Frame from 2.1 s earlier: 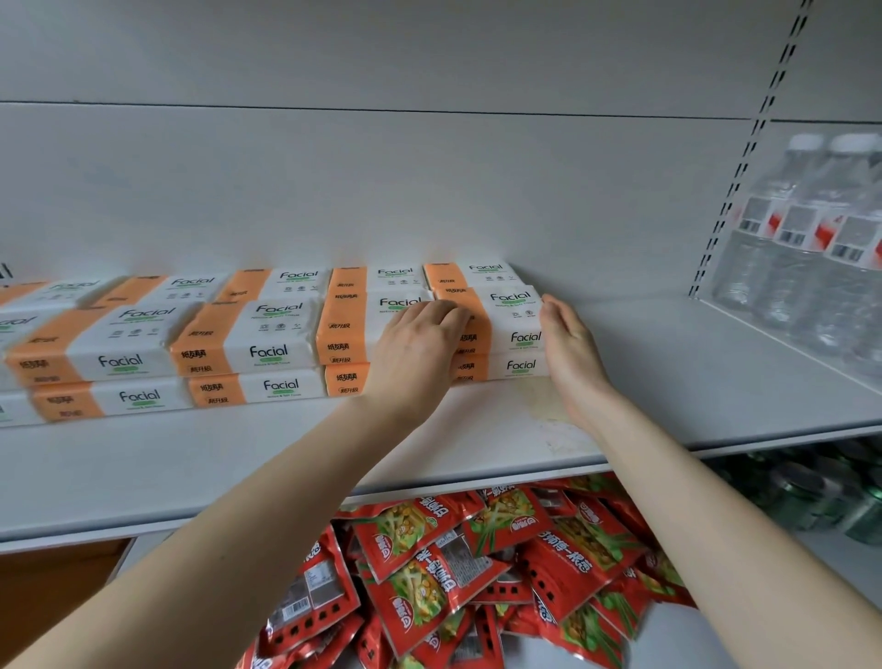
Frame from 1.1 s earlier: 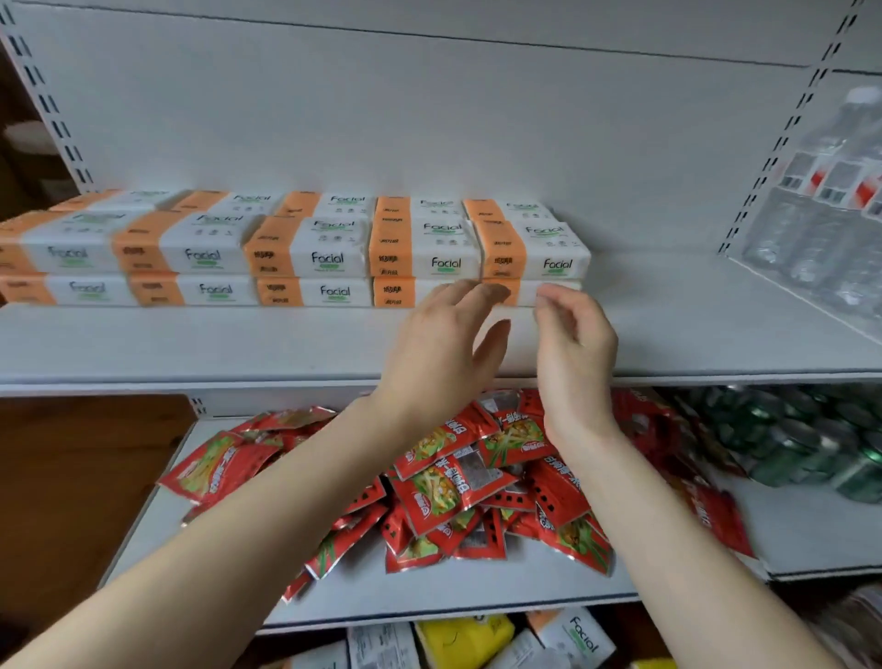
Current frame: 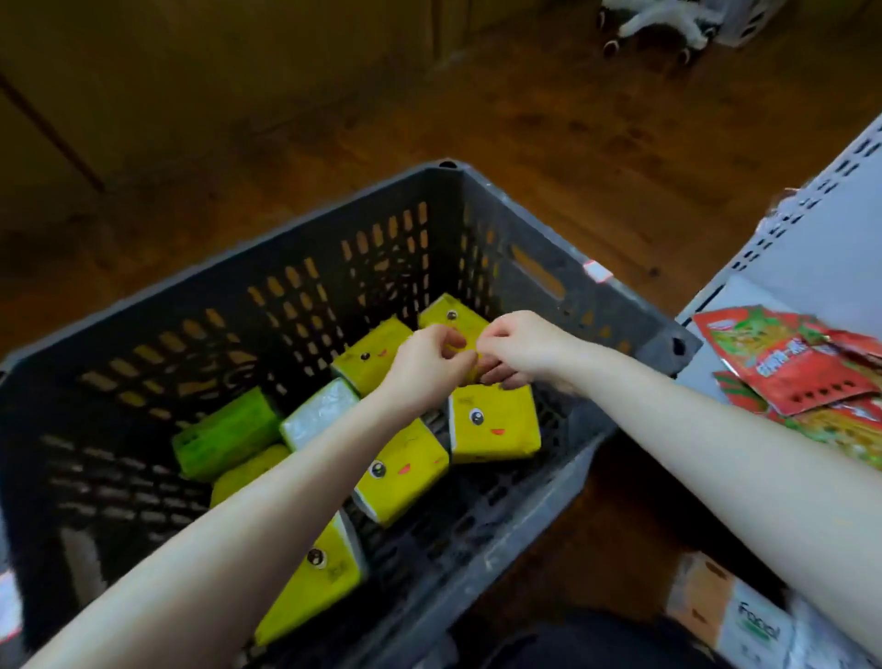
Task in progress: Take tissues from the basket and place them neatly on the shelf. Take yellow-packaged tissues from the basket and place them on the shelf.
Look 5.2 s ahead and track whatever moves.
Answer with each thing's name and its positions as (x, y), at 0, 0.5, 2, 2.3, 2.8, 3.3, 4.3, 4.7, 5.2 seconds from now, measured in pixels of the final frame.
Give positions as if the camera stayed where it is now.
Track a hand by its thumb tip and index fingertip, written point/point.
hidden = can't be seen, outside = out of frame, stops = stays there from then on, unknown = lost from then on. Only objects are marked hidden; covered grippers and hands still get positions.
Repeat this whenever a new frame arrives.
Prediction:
yellow tissue pack with winking face: (452, 320) (462, 337) outside hidden hidden hidden hidden hidden hidden
left hand: (483, 352)/(471, 354) (435, 304)/(416, 299) unknown

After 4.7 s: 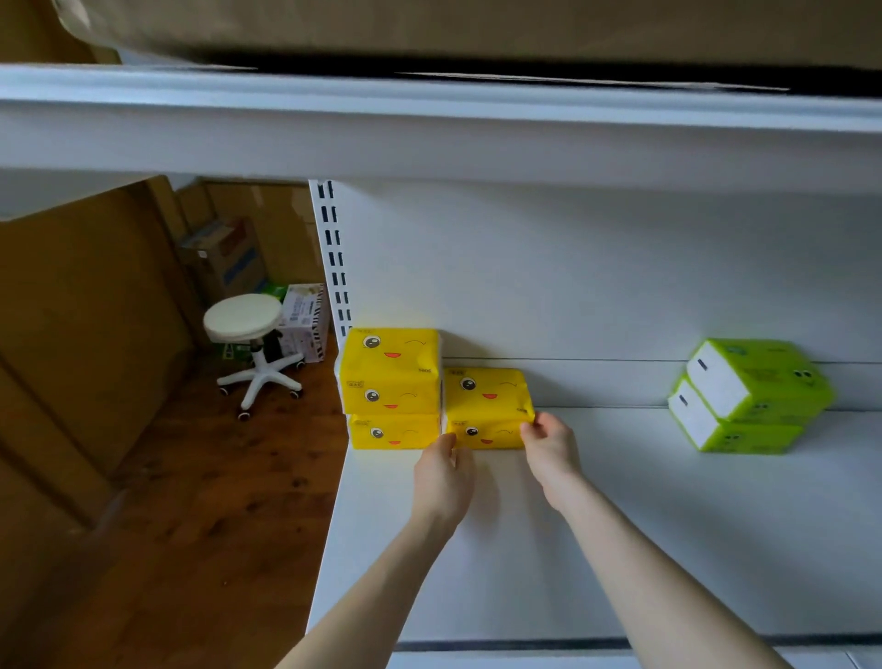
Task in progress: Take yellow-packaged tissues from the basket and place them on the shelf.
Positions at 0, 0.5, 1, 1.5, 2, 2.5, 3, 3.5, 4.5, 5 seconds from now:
yellow tissue pack with winking face: outside outside outside outside outside outside outside outside outside (549, 414)
left hand: (463, 440)/(455, 431) (450, 490)/(441, 468) outside outside outside outside outside outside outside (499, 438)/(481, 430)
right hand: (526, 423)/(516, 427) (489, 473)/(487, 458) outside outside outside outside outside outside outside/(474, 636) (575, 437)/(578, 398)

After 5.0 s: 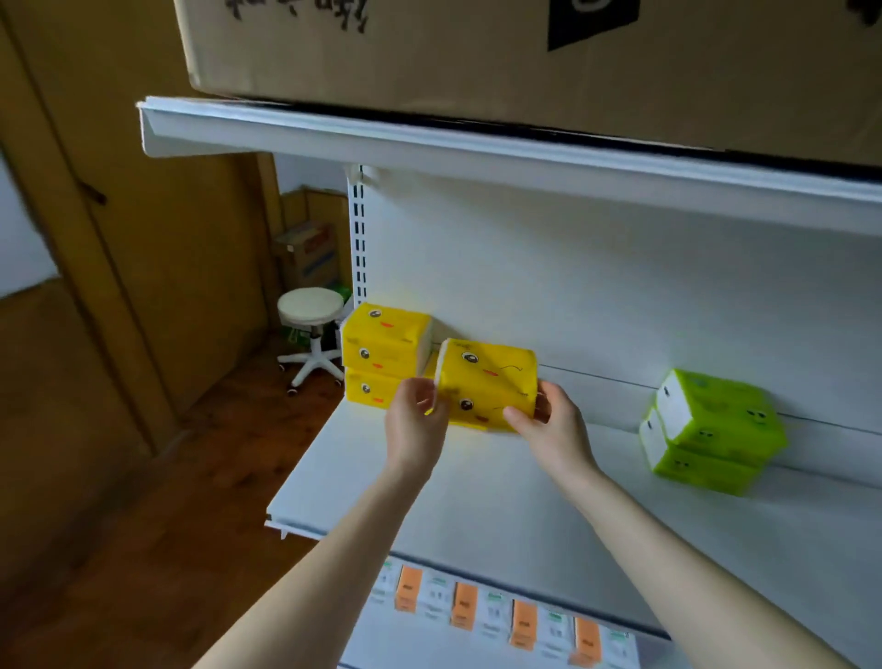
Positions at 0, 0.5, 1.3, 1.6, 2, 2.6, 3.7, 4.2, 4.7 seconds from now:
yellow tissue pack with winking face: (487, 383) (467, 363) stops
left hand: (444, 395)/(433, 388) (435, 380)/(429, 384) (421, 402)/(417, 386) (345, 459)/(353, 441) outside outside outside outside outside
right hand: (505, 407)/(521, 381) (492, 387)/(503, 377) (488, 407)/(503, 402) (386, 457)/(381, 455) outside outside outside outside outside/(105, 662)

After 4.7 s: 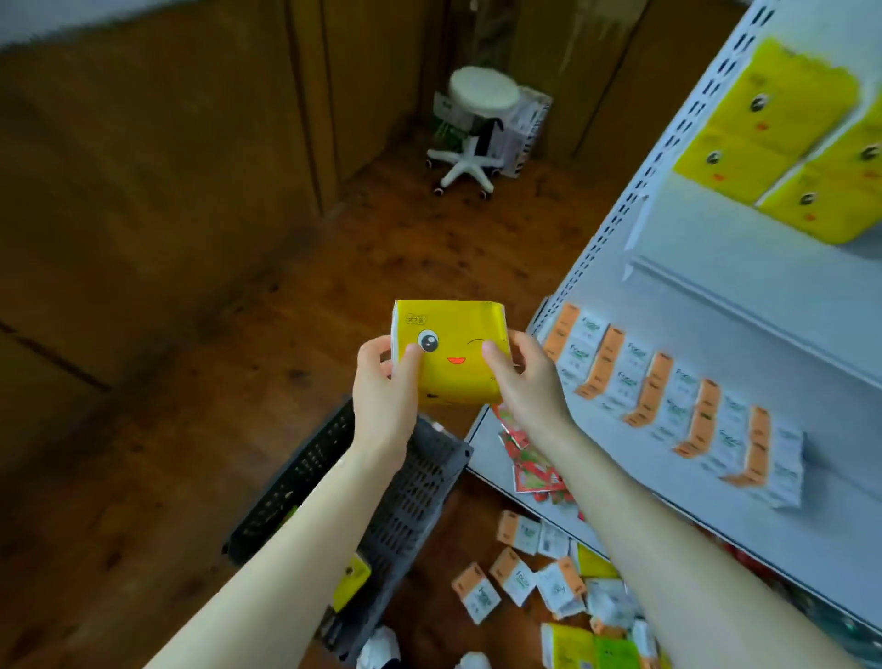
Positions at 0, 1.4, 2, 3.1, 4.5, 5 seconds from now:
yellow tissue pack with winking face: (449, 350) outside outside hidden hidden hidden
yellow tissue pack with winking face: hidden hidden hidden hidden (312, 545) (312, 482)
left hand: (413, 340)/(401, 335) outside outside/(878, 242) (304, 504)/(315, 502) (299, 555)/(289, 555) (282, 475)/(280, 499)
right hand: (486, 335)/(488, 328) outside outside (387, 488)/(387, 477) (322, 551)/(331, 550) (350, 461)/(353, 460)

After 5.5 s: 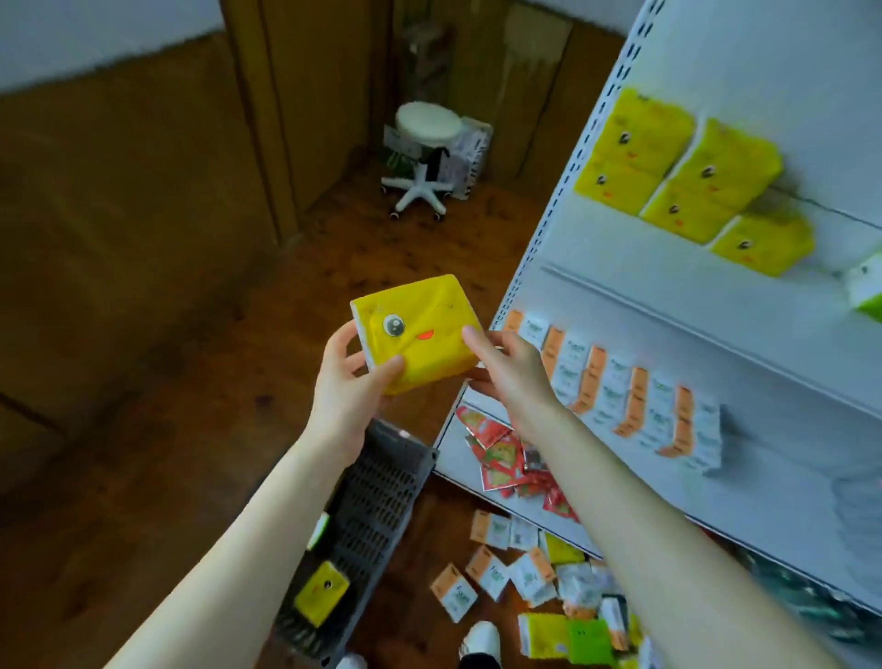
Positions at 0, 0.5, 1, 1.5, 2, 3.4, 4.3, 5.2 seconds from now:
yellow tissue pack with winking face: (415, 332) (776, 233) (859, 207) (826, 192) stops
yellow tissue pack with winking face: (322, 479) (322, 479) (322, 479) (322, 479) (322, 479) (322, 479) (332, 479) (316, 439)
left hand: (405, 355)/(369, 319) (771, 226)/(715, 230) (821, 204)/(795, 194) (784, 216)/(769, 204) (783, 226)/(761, 219) (307, 502)/(307, 504) (308, 483)/(316, 490) (294, 430)/(291, 435)
right hand: (461, 325)/(462, 338) (806, 248)/(785, 273) outside/(865, 241) (827, 224)/(826, 221) (817, 239)/(824, 241) (344, 484)/(342, 486) (338, 461)/(348, 468) (344, 407)/(354, 410)

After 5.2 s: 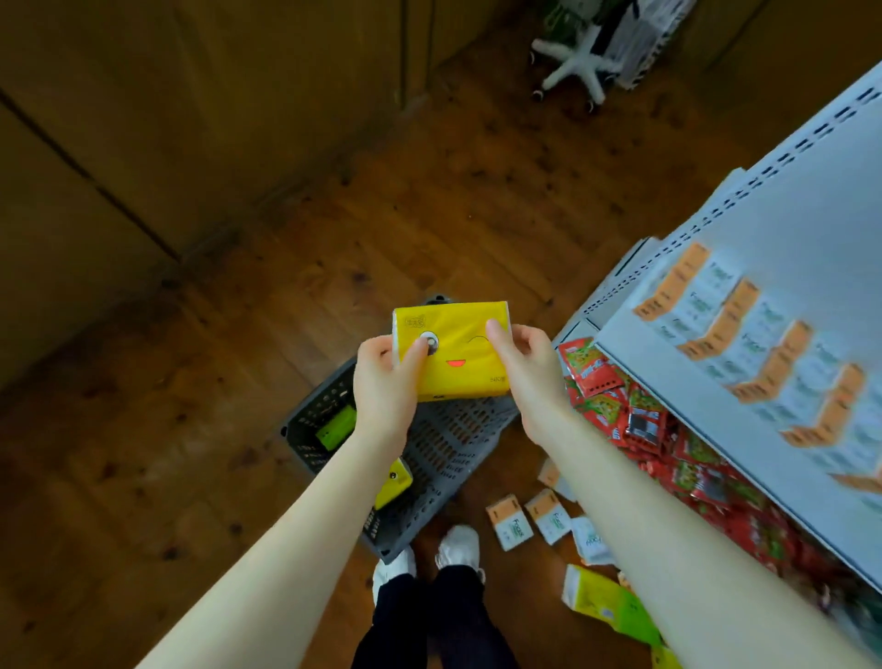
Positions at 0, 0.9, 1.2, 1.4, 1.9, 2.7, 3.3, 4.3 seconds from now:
yellow tissue pack with winking face: (452, 350) hidden outside outside outside outside outside hidden
right hand: (493, 317)/(497, 324) outside outside outside outside outside outside (415, 439)/(415, 452)

